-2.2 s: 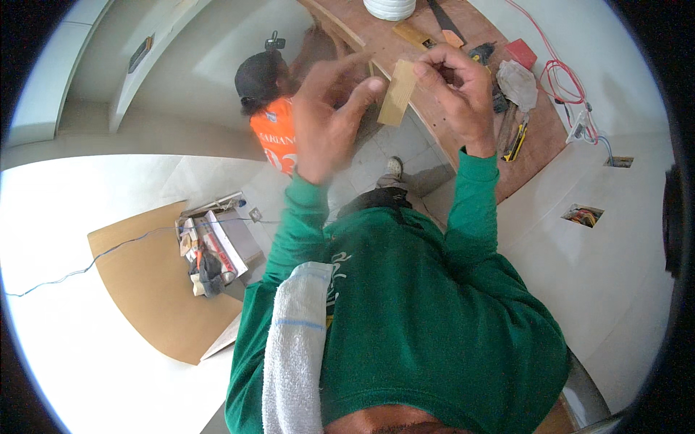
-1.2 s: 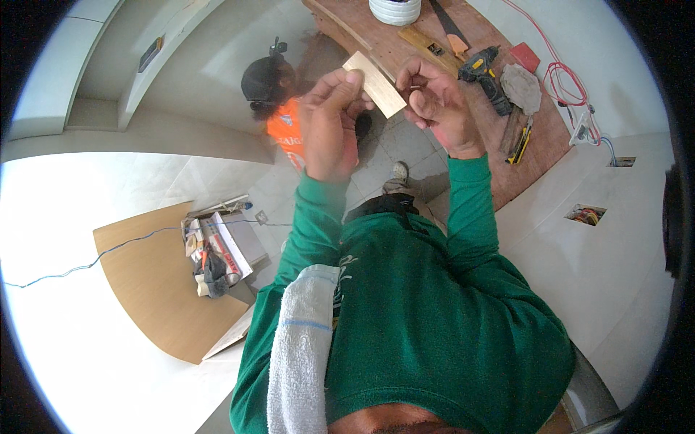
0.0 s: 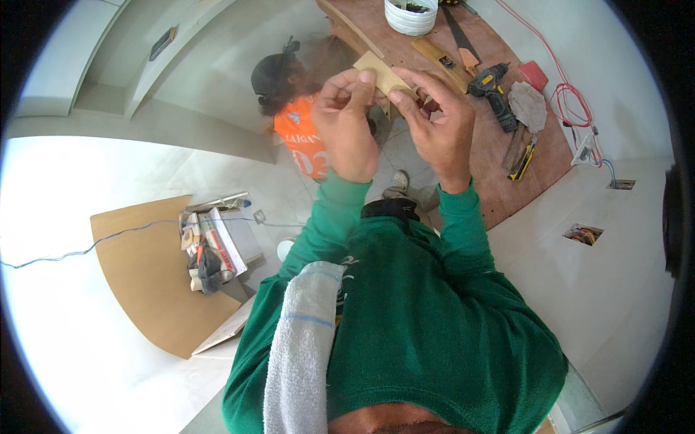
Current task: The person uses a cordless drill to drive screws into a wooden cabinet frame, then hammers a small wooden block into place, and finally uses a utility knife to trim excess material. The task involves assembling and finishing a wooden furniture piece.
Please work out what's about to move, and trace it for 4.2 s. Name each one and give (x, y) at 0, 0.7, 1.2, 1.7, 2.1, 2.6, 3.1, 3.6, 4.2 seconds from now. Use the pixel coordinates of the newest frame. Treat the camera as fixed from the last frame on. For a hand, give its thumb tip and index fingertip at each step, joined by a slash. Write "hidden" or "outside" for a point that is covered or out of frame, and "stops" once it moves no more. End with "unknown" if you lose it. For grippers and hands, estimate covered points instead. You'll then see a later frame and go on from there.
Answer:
small wooden strip: (384, 79) (382, 72) (383, 71) (377, 70) (384, 75) (383, 78) (379, 116) (391, 112) (380, 70)
left hand: (366, 76)/(365, 74) (359, 67)/(359, 69) (361, 70)/(361, 69) (354, 68)/(357, 66) (367, 71)/(367, 71) (367, 72)/(365, 75) (367, 110)/(364, 116) (372, 102)/(370, 104) (373, 68)/(368, 64)
right hand: (397, 91)/(402, 70) (416, 86)/(422, 62) (395, 98)/(408, 71) (407, 92)/(423, 73) (407, 87)/(414, 82) (408, 94)/(406, 99) (393, 128)/(391, 134) (394, 120)/(393, 121) (381, 77)/(379, 77)

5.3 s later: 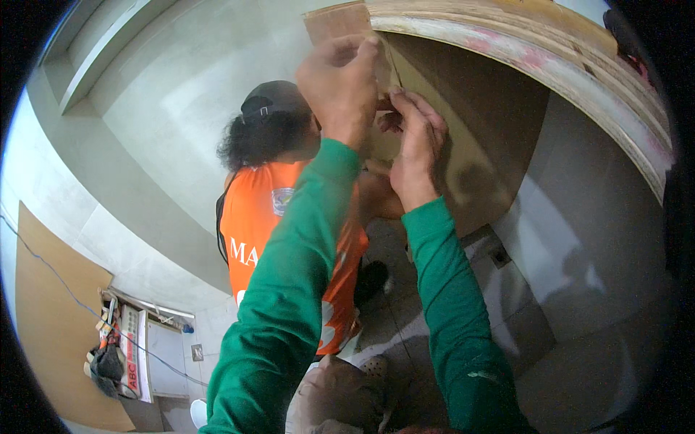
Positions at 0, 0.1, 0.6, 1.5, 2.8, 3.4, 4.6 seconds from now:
small wooden strip: (383, 67) (389, 64) (392, 60) (385, 43) (387, 35) (393, 36) (392, 43)
left hand: (369, 43)/(361, 44) (372, 38)/(364, 41) (376, 28)/(364, 35) (394, 47)/(353, 29) (383, 40)/(370, 42) (389, 37)/(378, 43) (402, 60)/(373, 32)
right hand: (394, 90)/(385, 91) (399, 91)/(390, 88) (404, 86)/(394, 85) (399, 77)/(388, 80) (398, 27)/(417, 37) (411, 19)/(432, 7) (423, 53)/(436, 54)

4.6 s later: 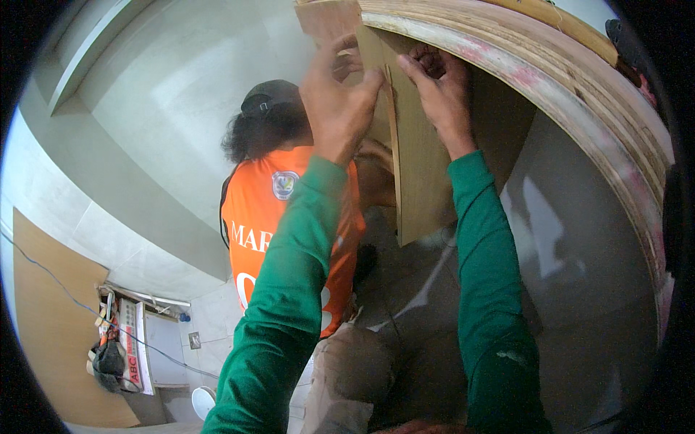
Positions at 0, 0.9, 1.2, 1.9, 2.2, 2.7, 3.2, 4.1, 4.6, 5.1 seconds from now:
small wooden strip: (370, 52) (376, 53) (375, 55) (385, 61) (389, 63) (396, 67) (388, 67) (386, 75) stops
claw hammer with wooden handle: hidden hidden hidden hidden hidden hidden hidden (570, 145) (444, 172) (427, 144)
left hand: (379, 68)/(354, 42) (382, 61)/(357, 45) (382, 63)/(355, 53) (379, 60)/(356, 57) (394, 69)/(366, 45) (391, 55)/(363, 45) (390, 64)/(368, 56) (388, 91)/(370, 81) (385, 101)/(377, 101) (385, 103)/(380, 107)
right hand: (399, 58)/(411, 58) (402, 55)/(410, 57) (402, 66)/(410, 60) outside unknown

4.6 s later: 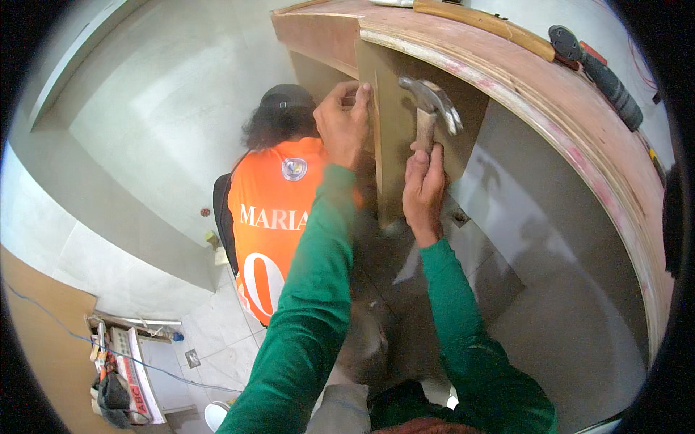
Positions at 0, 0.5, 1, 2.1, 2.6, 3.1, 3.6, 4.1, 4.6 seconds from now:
claw hammer with wooden handle: (425, 128) (404, 114) (413, 105) (402, 96) (414, 103) (400, 101) (398, 106) (399, 106) (402, 92)
left hand: (366, 84)/(358, 86) (369, 85)/(363, 89) (370, 85)/(365, 91) (372, 84)/(365, 91) (374, 89)/(368, 95) (367, 81)/(362, 90) (368, 82)/(362, 90) (368, 86)/(363, 94) (370, 84)/(367, 90)
right hand: (417, 146)/(416, 145) (392, 125)/(401, 124) (397, 116)/(407, 114) (392, 108)/(400, 109) (403, 114)/(408, 116) (390, 118)/(396, 119) (387, 121)/(396, 120) (390, 121)/(399, 118) (392, 108)/(399, 106)

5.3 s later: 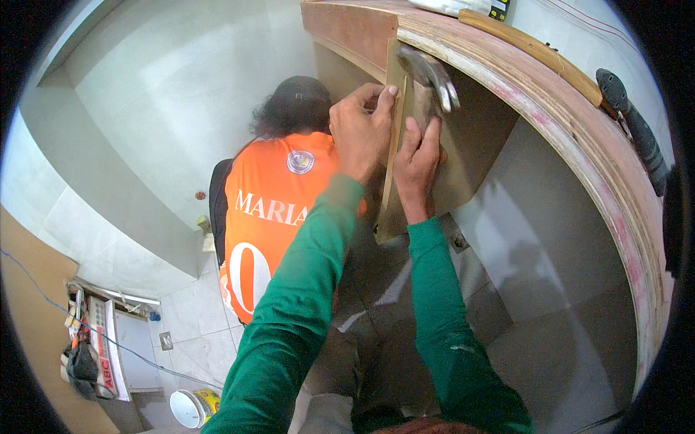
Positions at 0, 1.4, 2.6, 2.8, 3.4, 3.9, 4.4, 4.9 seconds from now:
small wooden strip: (394, 63) (397, 67) (405, 68) (402, 71) (407, 76) (408, 75) (408, 74) hidden
claw hammer with wooden handle: (422, 103) (420, 99) (425, 114) (421, 123) (426, 129) (427, 107) (427, 105) (423, 151)
left hand: (389, 89)/(382, 95) (393, 88)/(388, 90) (400, 94)/(395, 96) (398, 99)/(393, 100) (398, 102)/(395, 104) (400, 100)/(396, 100) (396, 101)/(393, 104) (418, 81)/(415, 39)
right hand: (411, 118)/(418, 118) (407, 111)/(412, 112) (414, 127)/(418, 129) (408, 137)/(414, 138) (411, 139)/(419, 138) (416, 121)/(422, 122) (415, 118)/(419, 120) (416, 160)/(425, 147)

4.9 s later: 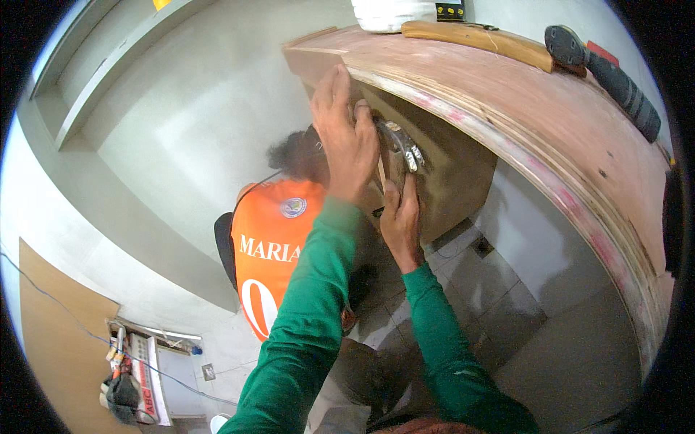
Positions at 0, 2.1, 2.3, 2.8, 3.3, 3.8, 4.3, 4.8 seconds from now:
claw hammer with wooden handle: (396, 171) (387, 136) (388, 139) (393, 130) (393, 121) (386, 114) (402, 115) (398, 124)
left hand: (363, 105)/(345, 65) (368, 213)/(373, 208) (372, 214)/(378, 209) (373, 210)/(378, 204) (376, 211)/(381, 206) (378, 208)/(382, 204) (389, 198)/(393, 193) (384, 193)/(388, 188)
right hand: (390, 183)/(400, 166) (373, 147)/(382, 147) (376, 152)/(385, 149) (379, 144)/(387, 141) (380, 135)/(387, 136) (376, 131)/(384, 140) (392, 127)/(397, 136) (387, 134)/(393, 133)

